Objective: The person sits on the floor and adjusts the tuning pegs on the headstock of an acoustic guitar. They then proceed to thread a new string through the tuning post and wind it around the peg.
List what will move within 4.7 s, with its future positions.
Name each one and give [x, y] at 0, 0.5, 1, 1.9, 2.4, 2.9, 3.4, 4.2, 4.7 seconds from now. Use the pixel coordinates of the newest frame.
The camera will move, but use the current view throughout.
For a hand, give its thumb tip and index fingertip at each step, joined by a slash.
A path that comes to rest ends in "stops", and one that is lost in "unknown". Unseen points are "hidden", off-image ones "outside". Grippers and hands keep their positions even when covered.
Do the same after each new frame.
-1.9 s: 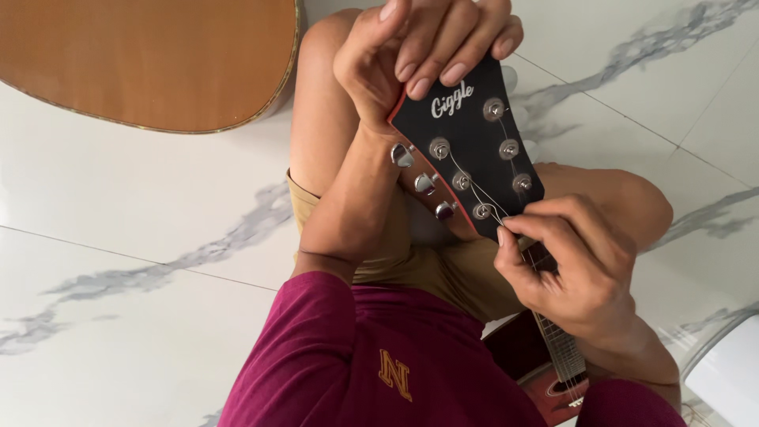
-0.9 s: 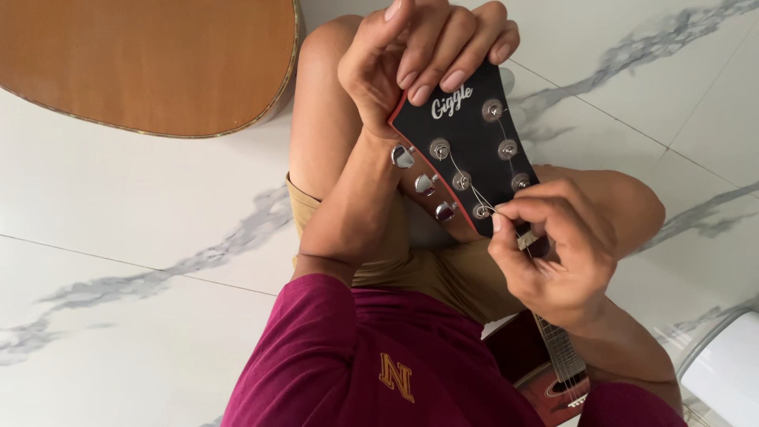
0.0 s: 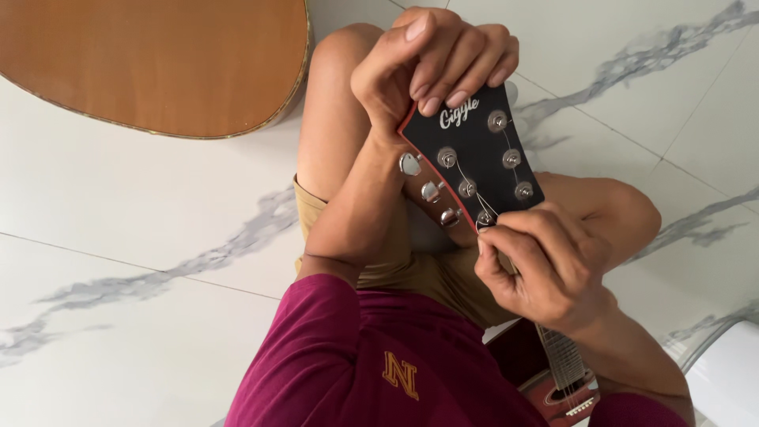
thick metal guitar string: [479, 231] [487, 238] [489, 258] hidden hidden hidden hidden hidden hidden
bronze guitar string with curled end: [484, 206] [488, 207] [498, 215] [487, 198] [485, 198] [484, 195] [482, 196] [478, 200] [487, 200]
right hand: [483, 234]/[488, 233] [517, 229]/[504, 241] [501, 260]/[494, 256] [503, 185]/[494, 186] [482, 194]/[501, 190] [491, 189]/[494, 186] [485, 197]/[492, 193] [485, 202]/[489, 204] [480, 195]/[500, 194]

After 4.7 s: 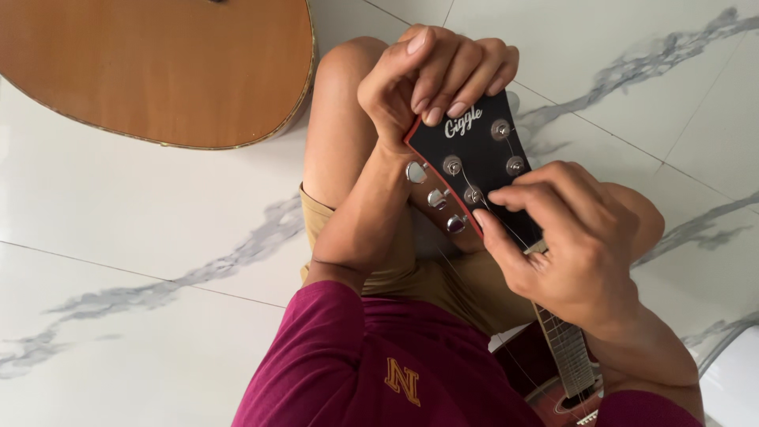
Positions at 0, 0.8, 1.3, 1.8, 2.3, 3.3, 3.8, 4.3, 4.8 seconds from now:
red acoustic guitar with black headstock: [490, 179] [492, 180] [488, 178] [491, 180] [492, 180] [480, 181] stops
bronze guitar string with curled end: [486, 206] [490, 205] [483, 203] [484, 210] [481, 215] [406, 290] stops
metal guitar string: [470, 185] [473, 184] [469, 185] [469, 184] [471, 186] [466, 178] [467, 170] [467, 179] [467, 176]
right hand: [479, 202]/[499, 201] [497, 196]/[504, 212] [497, 200]/[497, 207] [494, 211]/[488, 204] [498, 201]/[492, 217] [463, 176]/[474, 160] [482, 162]/[474, 164] [477, 177]/[476, 175] [464, 174]/[473, 174]

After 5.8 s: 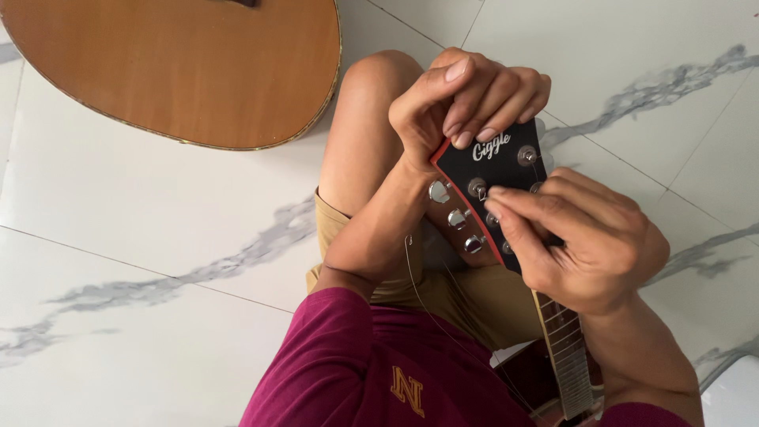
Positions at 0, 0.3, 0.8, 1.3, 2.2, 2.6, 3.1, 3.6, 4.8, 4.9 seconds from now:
bronze guitar string with curled end: [422, 305] [423, 305] [423, 304] [424, 304] [424, 306] [423, 306] [420, 304] [422, 302] [439, 296] [437, 295]
metal guitar string: [487, 198] [491, 209] [484, 203] [486, 190] [492, 178] [486, 180] [523, 167] [460, 233] hidden hidden
left hand: [474, 64]/[450, 132] [474, 67]/[450, 132] [474, 67]/[450, 131] [473, 63]/[451, 129] [475, 64]/[453, 131] [470, 67]/[450, 130] [468, 66]/[448, 131] [469, 61]/[448, 124] [456, 79]/[438, 139] [456, 79]/[438, 140]
right hand: [496, 191]/[498, 198] [504, 207]/[504, 210] [490, 203]/[490, 206] [492, 192]/[497, 193] [498, 177]/[506, 187] [497, 180]/[496, 176] [534, 167]/[536, 163] [468, 233]/[464, 224] [524, 174]/[533, 183] [525, 173]/[534, 183]

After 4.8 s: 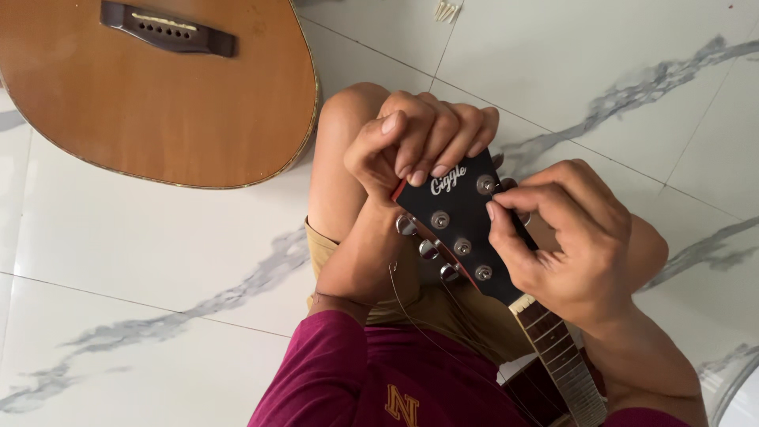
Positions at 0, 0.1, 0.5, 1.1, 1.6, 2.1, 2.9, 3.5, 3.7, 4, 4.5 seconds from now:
thin metal guitar string: [493, 200] [493, 199] [494, 193] [502, 184] [503, 185] [508, 187] [494, 193] [497, 204] [513, 193] [505, 185] [503, 188]
right hand: [493, 197]/[503, 204] [495, 195]/[504, 204] [497, 189]/[504, 199] [510, 183]/[513, 197] [522, 185]/[504, 181] [527, 194]/[515, 188] [497, 192]/[505, 198] [509, 207]/[510, 209] [520, 187]/[527, 196] [530, 190]/[506, 177] [515, 183]/[511, 187]

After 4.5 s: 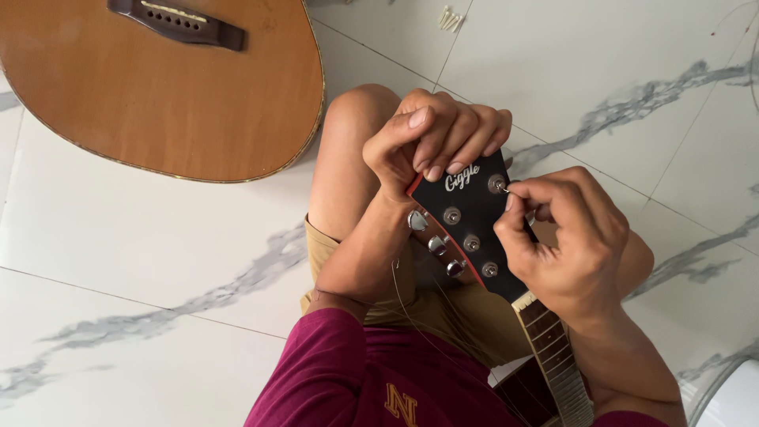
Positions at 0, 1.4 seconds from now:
left hand: [435, 117]/[420, 163] [442, 127]/[428, 177]
right hand: [520, 187]/[517, 192] [536, 200]/[521, 214]

